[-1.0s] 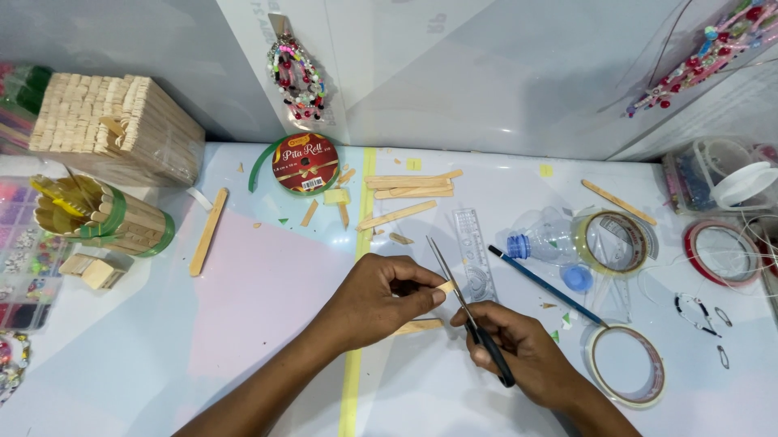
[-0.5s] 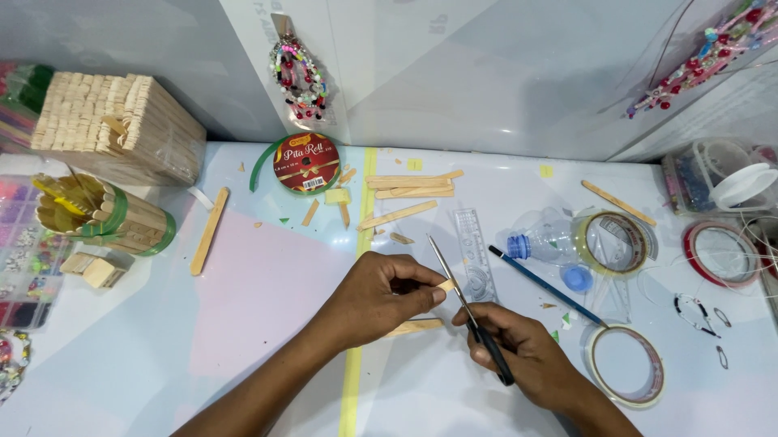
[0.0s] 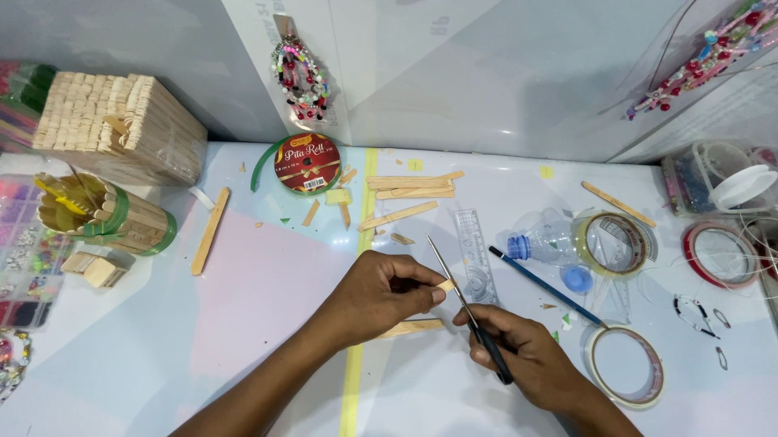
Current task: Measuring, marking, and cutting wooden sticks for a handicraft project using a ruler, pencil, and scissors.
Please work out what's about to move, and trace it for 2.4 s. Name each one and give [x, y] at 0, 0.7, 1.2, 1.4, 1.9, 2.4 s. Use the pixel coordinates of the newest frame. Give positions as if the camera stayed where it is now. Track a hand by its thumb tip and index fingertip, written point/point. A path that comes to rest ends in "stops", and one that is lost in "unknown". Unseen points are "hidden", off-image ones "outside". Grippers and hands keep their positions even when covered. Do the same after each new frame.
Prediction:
black-handled scissors: [472, 318] [516, 287] [523, 286] [521, 287] [516, 287] [481, 311]
wooden craft stick: [438, 289] [417, 240] [405, 244] stops
wooden craft stick: [407, 327] [407, 327] [435, 333] [438, 342] [440, 341] [435, 290]
left hand: [443, 295]/[448, 285] [432, 240]/[430, 226] [420, 336]/[409, 340] [418, 339]/[403, 354] [420, 336]/[413, 348] [431, 291]/[442, 287]
right hand: [472, 347]/[457, 324] [516, 317]/[496, 289] [521, 313]/[501, 287] [518, 312]/[498, 287] [514, 313]/[495, 286] [478, 339]/[463, 317]

